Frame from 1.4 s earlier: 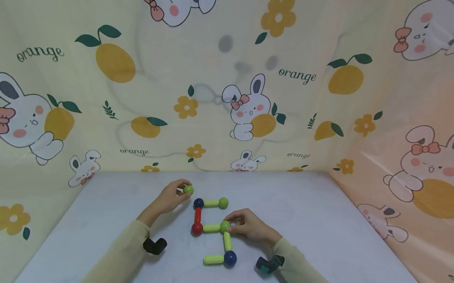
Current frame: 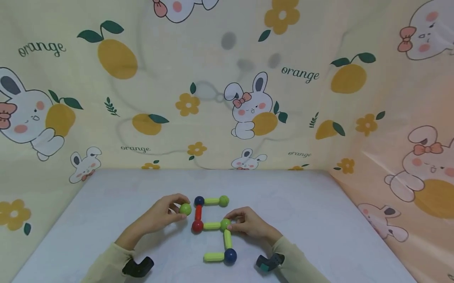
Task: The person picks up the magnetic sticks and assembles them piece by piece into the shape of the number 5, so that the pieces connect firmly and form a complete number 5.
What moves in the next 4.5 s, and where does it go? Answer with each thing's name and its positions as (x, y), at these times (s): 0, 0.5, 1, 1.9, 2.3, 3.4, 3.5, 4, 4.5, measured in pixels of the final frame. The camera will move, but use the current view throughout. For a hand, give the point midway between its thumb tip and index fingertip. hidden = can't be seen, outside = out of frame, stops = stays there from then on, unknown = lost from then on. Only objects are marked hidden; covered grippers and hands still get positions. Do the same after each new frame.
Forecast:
green magnetic ball: (185, 209) (189, 224) (192, 229) (197, 240) (199, 246) (198, 255) stops
left hand: (193, 209) (196, 224) (199, 230) (205, 241) (205, 247) (204, 254) stops

